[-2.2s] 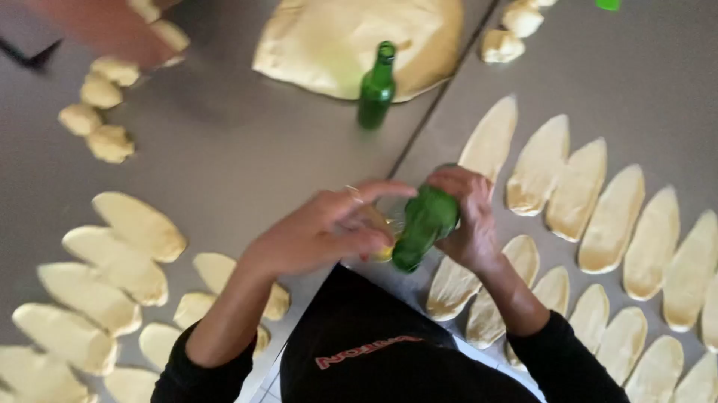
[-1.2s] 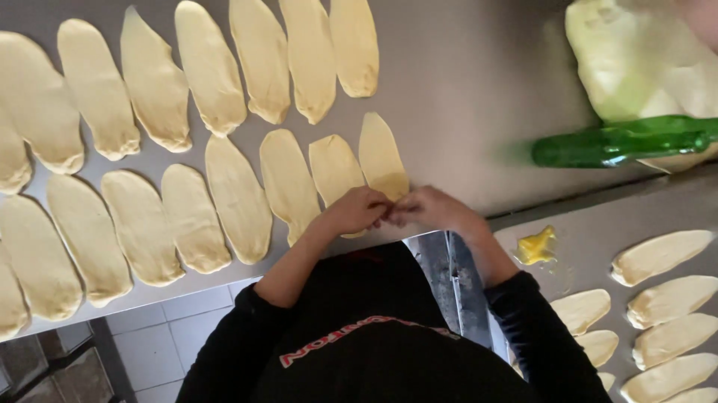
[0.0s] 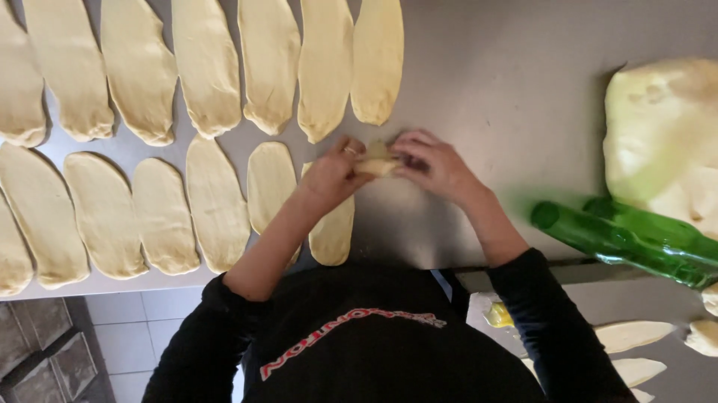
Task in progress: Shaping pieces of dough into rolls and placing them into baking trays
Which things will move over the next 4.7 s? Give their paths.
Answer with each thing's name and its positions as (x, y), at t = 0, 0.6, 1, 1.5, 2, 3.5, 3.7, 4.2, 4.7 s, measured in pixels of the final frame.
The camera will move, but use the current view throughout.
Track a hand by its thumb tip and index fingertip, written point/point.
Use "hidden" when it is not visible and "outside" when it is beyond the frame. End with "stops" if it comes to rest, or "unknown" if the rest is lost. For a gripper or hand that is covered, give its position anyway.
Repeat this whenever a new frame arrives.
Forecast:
pale dough piece: (377, 163) (387, 155) (381, 194) stops
pale dough piece: (377, 60) (377, 60) (378, 28) (377, 24) (376, 8) (382, 158) stops
pale dough piece: (331, 229) (331, 229) (331, 229) (331, 229) (331, 229) (331, 229) (326, 204) (322, 193) (320, 172)
left hand: (369, 182)/(362, 156) (376, 171)/(376, 146) (368, 91)/(370, 95) (374, 86)/(371, 49) outside (320, 261)/(317, 254) (325, 266)/(329, 264) (317, 216)/(305, 188) (301, 173)/(291, 152)
right hand: (392, 172)/(390, 149) (389, 174)/(394, 139) (378, 104)/(378, 103) (377, 82)/(381, 52) outside (402, 163)/(396, 140) (334, 283)/(326, 278) (338, 212)/(344, 197) (342, 163)/(347, 158)

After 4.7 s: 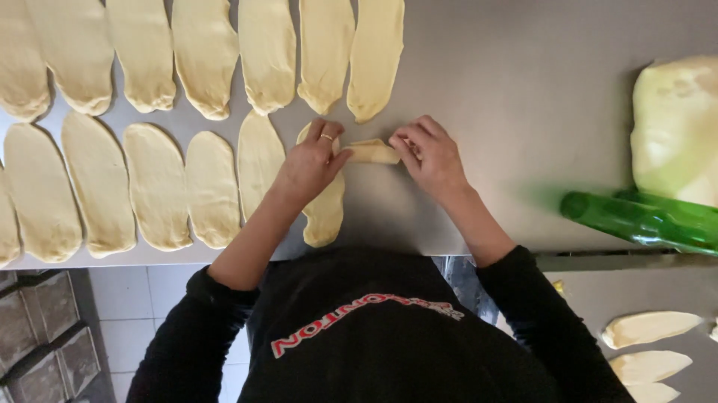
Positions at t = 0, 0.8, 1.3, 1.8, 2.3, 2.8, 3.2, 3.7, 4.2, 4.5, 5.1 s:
pale dough piece: (426, 172) (424, 165) (452, 176) (412, 184) stops
pale dough piece: (433, 141) (433, 141) (433, 141) (432, 145) (420, 152) (409, 158) stops
pale dough piece: (371, 152) (385, 185) (416, 225) (400, 221) stops
pale dough piece: (376, 56) (376, 56) (376, 56) (376, 56) (379, 49) (378, 24) (382, 9) outside outside (409, 119) (406, 131)
pale dough piece: (323, 213) (323, 213) (323, 213) (323, 213) (323, 213) (323, 213) (323, 213) (323, 213) (323, 213) (323, 213) (316, 166)
left hand: (349, 155)/(341, 134) (369, 216)/(374, 202) (408, 239)/(419, 216) (379, 202)/(384, 182) (359, 136)/(356, 134) (358, 36)/(355, 31) (371, 37)/(351, 21) outside outside (296, 208)/(296, 191) (325, 213)/(325, 194)
right hand: (394, 143)/(397, 140) (417, 202)/(415, 184) (460, 190)/(462, 154) (437, 162)/(434, 127) (371, 144)/(372, 134) (405, 39)/(399, 30) (405, 4)/(413, 8) outside outside (411, 131)/(402, 104) (326, 216)/(329, 194)

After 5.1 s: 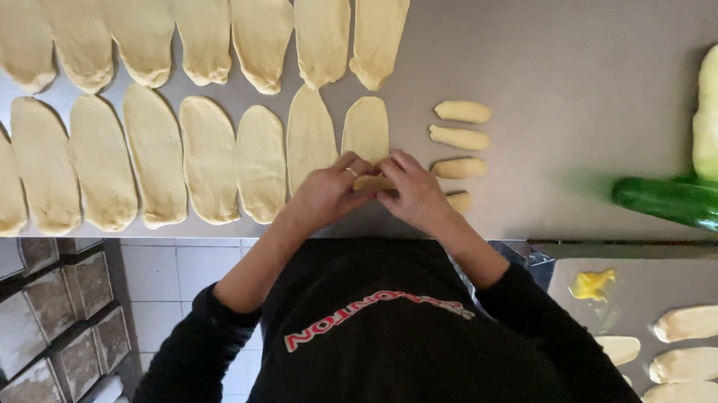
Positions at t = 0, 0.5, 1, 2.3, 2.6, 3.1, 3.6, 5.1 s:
pale dough piece: (366, 146) (369, 139) (366, 120) (466, 72) stops
pale dough piece: (379, 43) (379, 43) (379, 43) outside outside outside outside (479, 47)
left hand: (374, 193)/(375, 174) (341, 135)/(338, 127) (357, 145)/(356, 115) (354, 0)/outside outside outside outside (297, 170)/(296, 149)
right hand: (373, 196)/(378, 174) (393, 132)/(392, 132) (373, 140)/(380, 121) (409, 9)/outside outside outside outside (336, 164)/(329, 148)

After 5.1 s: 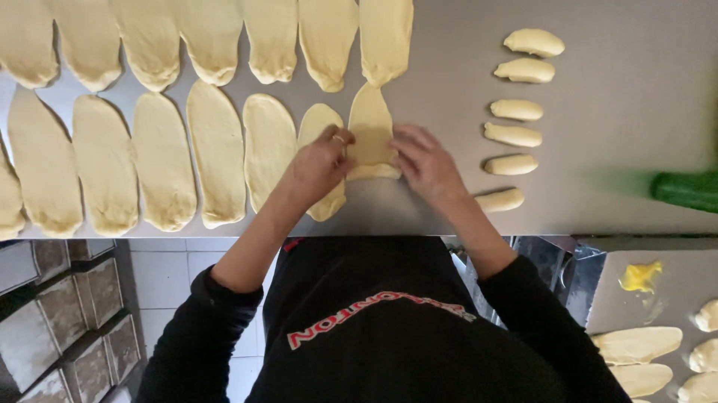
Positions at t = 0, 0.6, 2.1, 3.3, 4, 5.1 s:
pale dough piece: (371, 137) (375, 118) (408, 191) stops
pale dough piece: (385, 40) (385, 40) (388, 19) outside outside (408, 164)
pale dough piece: (320, 125) (320, 125) (320, 125) (320, 125) (320, 125) (321, 153)
left hand: (351, 166)/(350, 145) (358, 127)/(352, 107) (377, 112)/(384, 113) (382, 11)/outside outside (312, 187)/(307, 165)
right hand: (395, 159)/(388, 143) (396, 114)/(396, 110) (379, 131)/(384, 123) (385, 5)/outside outside (334, 173)/(327, 160)

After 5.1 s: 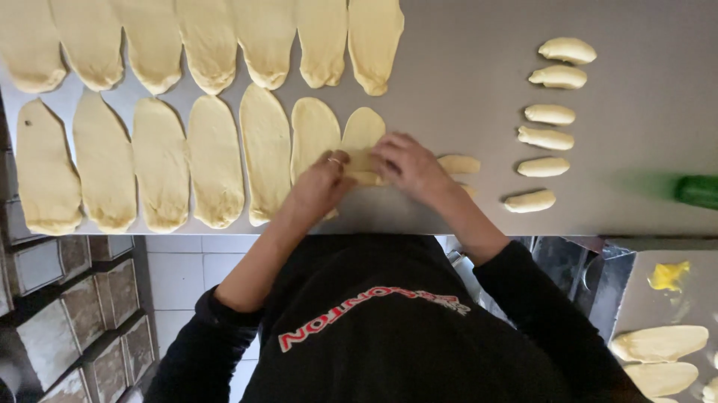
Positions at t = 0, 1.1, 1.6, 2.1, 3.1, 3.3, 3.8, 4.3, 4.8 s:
pale dough piece: (363, 148) (368, 125) (425, 116) (449, 130) stops
pale dough piece: (375, 45) (375, 45) (375, 45) (381, 8) outside outside outside (448, 66) (453, 97)
left hand: (352, 181)/(348, 159) (350, 143)/(359, 108) (407, 130)/(413, 104) (367, 112)/(364, 107) (365, 16)/outside (369, 6)/outside outside (312, 109)/(305, 101) (317, 209)/(321, 208)
right hand: (376, 167)/(370, 155) (367, 138)/(375, 118) (437, 124)/(440, 90) (370, 134)/(370, 125) (391, 14)/outside outside outside (456, 77)/(452, 48) (328, 212)/(322, 213)

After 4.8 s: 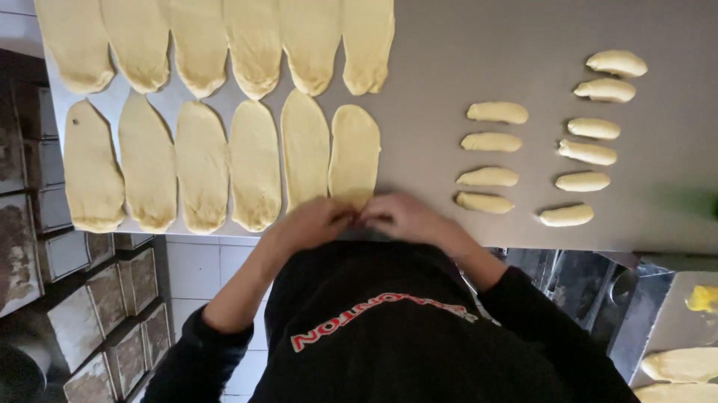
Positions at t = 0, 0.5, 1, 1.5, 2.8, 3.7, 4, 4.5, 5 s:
pale dough piece: (355, 157) (354, 144) (350, 133) (346, 121) (497, 81) stops
pale dough piece: (368, 46) (368, 46) (368, 46) (368, 46) outside outside outside (510, 39) (481, 52)
pale dough piece: (305, 148) (305, 148) (305, 148) (305, 148) (305, 148) (305, 148) (305, 148) (305, 148) (275, 146)
left hand: (351, 220)/(354, 219) (335, 176)/(324, 148) (334, 138)/(326, 124) (339, 136)/(332, 108) (363, 55)/(360, 34) (349, 2)/outside outside (283, 171)/(283, 152) (280, 194)/(289, 185)
right hand: (364, 225)/(357, 225) (366, 163)/(375, 154) (365, 143)/(368, 130) (356, 132)/(363, 114) (373, 49)/(379, 25) (376, 8)/outside outside (528, 66)/(518, 25) (309, 210)/(298, 197)

